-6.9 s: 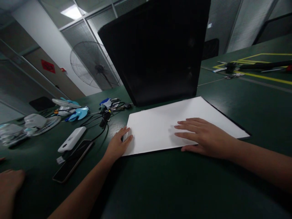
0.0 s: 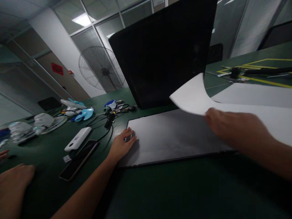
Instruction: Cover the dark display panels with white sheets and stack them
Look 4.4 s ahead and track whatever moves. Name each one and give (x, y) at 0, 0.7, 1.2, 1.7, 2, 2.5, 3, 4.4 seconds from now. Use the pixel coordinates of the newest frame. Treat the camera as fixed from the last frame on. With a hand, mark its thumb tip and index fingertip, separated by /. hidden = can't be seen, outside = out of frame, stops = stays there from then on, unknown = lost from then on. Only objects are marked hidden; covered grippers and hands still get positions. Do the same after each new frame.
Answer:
opaque white sheet: (237, 113) (181, 132) (180, 132) (175, 136) stops
translucent grey-white sheet: (258, 96) (258, 96) (258, 96) (258, 96) (267, 96) (222, 124) (235, 115) (181, 132)
translucent grey-white sheet: hidden hidden hidden hidden hidden (245, 122) (253, 105) (257, 104)
right hand: (213, 121)/(214, 123) (184, 167)/(167, 151) (185, 161)/(172, 155) (230, 107)/(234, 98) (245, 101)/(249, 107) (208, 144)/(193, 138) (222, 122)/(225, 126) (184, 161)/(171, 146)

